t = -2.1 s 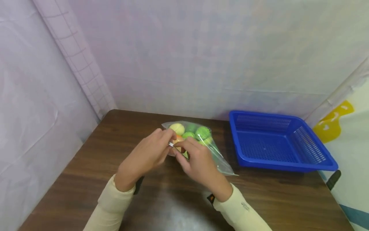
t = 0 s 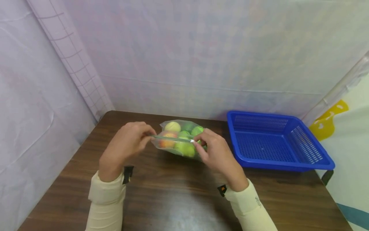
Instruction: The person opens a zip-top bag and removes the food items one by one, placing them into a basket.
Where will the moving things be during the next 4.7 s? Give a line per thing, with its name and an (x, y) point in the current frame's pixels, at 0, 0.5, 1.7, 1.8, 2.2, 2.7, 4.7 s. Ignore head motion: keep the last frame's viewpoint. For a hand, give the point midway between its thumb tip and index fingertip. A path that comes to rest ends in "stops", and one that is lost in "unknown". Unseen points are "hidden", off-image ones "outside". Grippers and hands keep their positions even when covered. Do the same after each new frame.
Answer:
clear zip-top bag: (181, 139) (181, 137) (184, 139) (185, 139) (187, 141) (189, 145) (194, 147)
left hand: (152, 136) (148, 135) (167, 146) (173, 151) (178, 146) (193, 138) (200, 147)
right hand: (192, 143) (202, 140) (216, 138) (215, 139) (219, 141) (206, 149) (188, 158)

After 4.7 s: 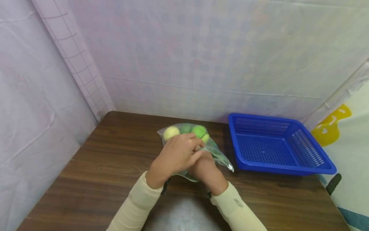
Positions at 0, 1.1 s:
left hand: (202, 149) (195, 144)
right hand: (189, 160) (188, 170)

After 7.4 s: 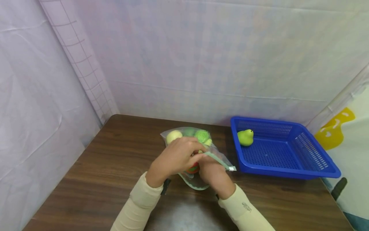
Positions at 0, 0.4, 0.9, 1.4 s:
right hand: (201, 166) (196, 169) (193, 178) unknown

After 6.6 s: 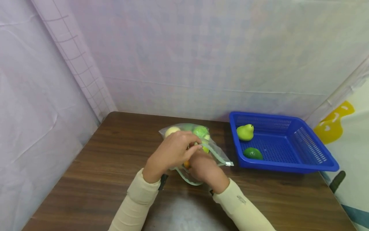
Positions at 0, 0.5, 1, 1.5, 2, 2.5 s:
red-yellow pomegranate: (187, 164) (186, 165) (187, 165) (189, 167) (194, 171) hidden
right hand: (187, 162) (187, 162) (188, 163) (187, 166) (193, 173) unknown

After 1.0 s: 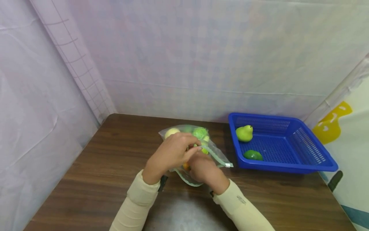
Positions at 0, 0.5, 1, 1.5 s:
red-yellow pomegranate: (187, 166) (189, 168) (194, 172) hidden
right hand: (187, 164) (187, 167) (192, 174) unknown

